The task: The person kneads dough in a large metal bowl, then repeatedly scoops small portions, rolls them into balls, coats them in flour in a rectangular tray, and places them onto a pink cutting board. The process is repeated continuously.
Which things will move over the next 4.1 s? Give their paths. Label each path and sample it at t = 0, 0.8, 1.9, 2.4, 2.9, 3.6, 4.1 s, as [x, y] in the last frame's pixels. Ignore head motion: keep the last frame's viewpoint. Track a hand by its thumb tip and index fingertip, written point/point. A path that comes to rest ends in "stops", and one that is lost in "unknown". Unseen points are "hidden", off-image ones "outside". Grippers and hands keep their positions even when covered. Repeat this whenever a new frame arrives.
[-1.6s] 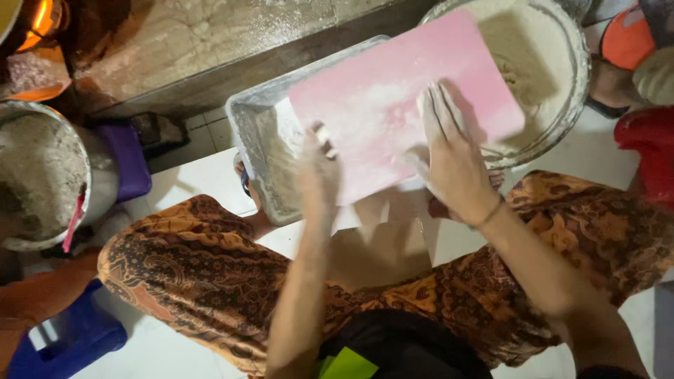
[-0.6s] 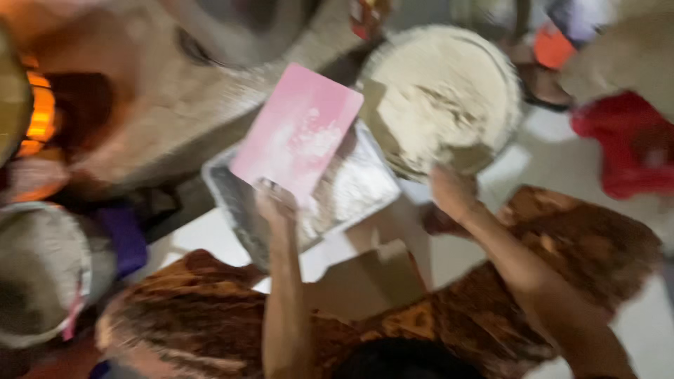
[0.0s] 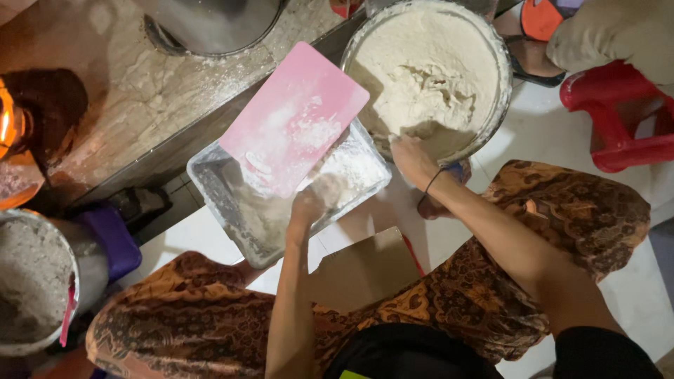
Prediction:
pink cutting board: [294, 119] [294, 119] [294, 119] [326, 114] [344, 111] [336, 135] [195, 44]
metal spoon: hidden [413, 146] hidden hidden [399, 172] hidden hidden
small dough piece: hidden [376, 156] [338, 132] hidden hidden [343, 159] outside
left hand: [329, 196]/[317, 187] [340, 139]/[350, 132] [242, 148]/[230, 168] [264, 179]/[272, 169] [265, 166]/[274, 157] [248, 172]/[259, 162] [191, 133]/[201, 130]
right hand: [395, 160]/[400, 163] [439, 144]/[434, 144] [341, 120]/[338, 122] [330, 171]/[316, 160] [324, 180]/[310, 159] [348, 180]/[336, 142] [366, 155]/[369, 107]

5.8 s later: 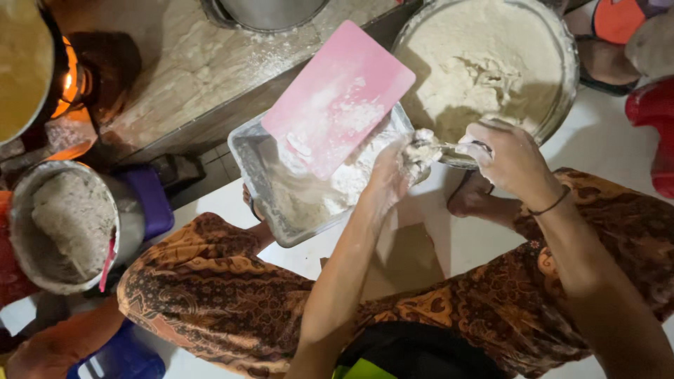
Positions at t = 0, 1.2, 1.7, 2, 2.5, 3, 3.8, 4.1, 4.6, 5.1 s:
pink cutting board: [338, 99] [338, 99] [378, 110] [367, 106] [381, 102] [375, 111] [268, 66] [329, 97] stops
metal spoon: [453, 146] hidden hidden hidden hidden hidden hidden hidden hidden [466, 135]
small dough piece: [421, 153] [392, 134] [384, 128] [377, 123] [383, 124] [381, 116] hidden hidden hidden hidden
left hand: [406, 141]/[420, 142] [303, 160]/[284, 157] [301, 157]/[303, 145] [286, 156]/[296, 147] [295, 161]/[302, 150] [299, 155]/[301, 145] [248, 142]/[251, 136] [270, 153]/[274, 152] [364, 189]/[357, 178] [406, 138]/[418, 139]
right hand: [472, 152]/[478, 150] [392, 121]/[382, 116] [365, 153]/[372, 151] [380, 152]/[377, 136] [380, 161]/[375, 124] [389, 165]/[386, 107] [470, 186]/[476, 189] [449, 138]/[451, 145] [451, 149]/[453, 146] [488, 151]/[480, 138]

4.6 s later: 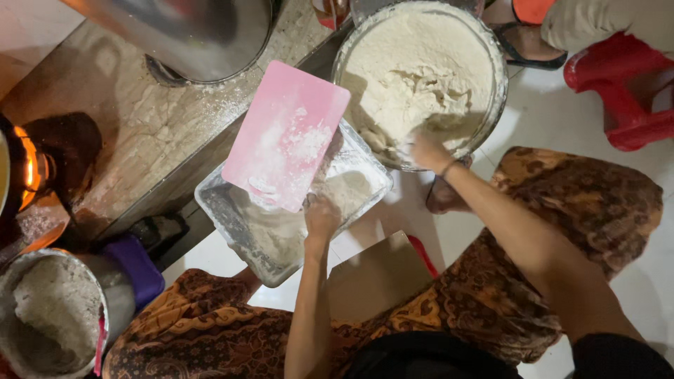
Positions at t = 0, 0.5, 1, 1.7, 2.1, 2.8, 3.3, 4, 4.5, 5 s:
pink cutting board: [286, 134] [286, 134] [286, 134] [295, 136] [326, 121] [322, 126] [335, 145] [136, 65] [288, 135] [286, 134]
metal spoon: hidden [408, 140] [390, 158] [385, 165] [381, 172] [381, 172] [381, 172] hidden hidden hidden
small dough piece: hidden [374, 155] [311, 175] [336, 143] [328, 146] [311, 151] [330, 152] outside hidden hidden
left hand: [337, 208]/[328, 199] [360, 153]/[372, 151] [295, 170]/[304, 174] [255, 179]/[256, 171] [255, 189]/[263, 180] [252, 192]/[258, 181] [283, 193]/[278, 188] [168, 143]/[178, 140] [239, 185]/[250, 179] [340, 208]/[334, 204]
right hand: [407, 152]/[409, 148] [435, 149]/[425, 138] [408, 180]/[410, 176] [334, 135]/[332, 139] [317, 181]/[310, 170] [316, 183]/[301, 159] [348, 186]/[327, 142] [430, 171]/[429, 168] [431, 170]/[432, 171] [387, 152]/[389, 136]

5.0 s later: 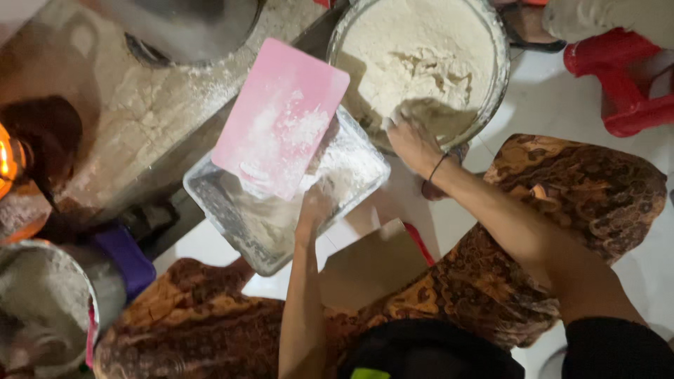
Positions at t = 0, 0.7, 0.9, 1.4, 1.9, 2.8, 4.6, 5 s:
pink cutting board: [281, 118] [281, 118] [281, 118] [281, 118] [281, 118] [325, 112] [259, 127] [276, 122]
small dough piece: hidden [384, 149] [377, 145] [310, 162] [338, 144] [311, 147] hidden hidden
left hand: [334, 197]/[328, 192] [371, 136]/[385, 133] [365, 138]/[374, 134] [294, 161]/[303, 158] [244, 173]/[238, 185] [258, 172]/[263, 163] [238, 182]/[248, 180] [294, 184]/[292, 182]
right hand: [383, 138]/[386, 122] [436, 149]/[430, 141] [441, 140]/[447, 138] [415, 155]/[414, 148] [334, 127]/[328, 130] [323, 167]/[305, 150] [429, 161]/[430, 156] [399, 133]/[404, 133]

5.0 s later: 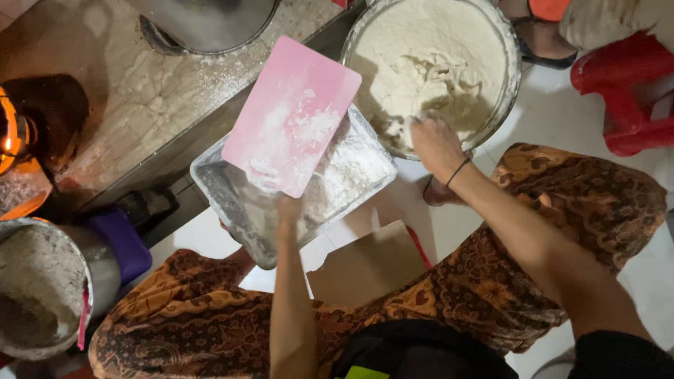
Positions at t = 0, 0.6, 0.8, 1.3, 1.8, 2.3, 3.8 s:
pink cutting board: [292, 116] [292, 116] [292, 116] [292, 116] [292, 116] [335, 108] [317, 112]
small dough piece: hidden [392, 137] [394, 145] [324, 134] [344, 143] hidden [337, 90]
left hand: [298, 180]/[296, 177] [365, 134]/[364, 123] [383, 131]/[390, 130] [313, 139]/[313, 135] [286, 159]/[281, 166] [272, 168]/[279, 160] [266, 176]/[269, 170]
right hand: [409, 137]/[413, 137] [440, 144]/[450, 143] [444, 138]/[443, 130] [435, 151]/[436, 160] [342, 136]/[338, 132] [330, 169]/[321, 162] [359, 167]/[345, 104]

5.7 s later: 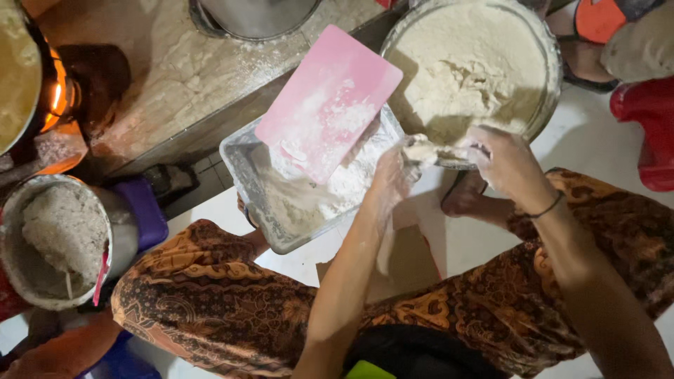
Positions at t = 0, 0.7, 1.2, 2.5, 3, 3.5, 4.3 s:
pink cutting board: [329, 103] [329, 103] [328, 105] [367, 112] [370, 109] outside [328, 107]
metal spoon: [453, 152] [424, 151] hidden hidden hidden hidden [424, 126]
small dough piece: [419, 152] [338, 163] [378, 139] [369, 127] [371, 101] outside hidden
left hand: [410, 143]/[418, 143] [322, 149]/[333, 155] [295, 148]/[288, 154] [278, 162]/[284, 150] [307, 158]/[301, 152] [197, 56]/[208, 50] [319, 175]/[313, 168]
right hand: [473, 159]/[470, 145] [434, 177]/[432, 167] [385, 122]/[376, 120] [370, 165]/[367, 122] [383, 156]/[386, 97] [436, 152]/[435, 156] [431, 136]/[428, 136]

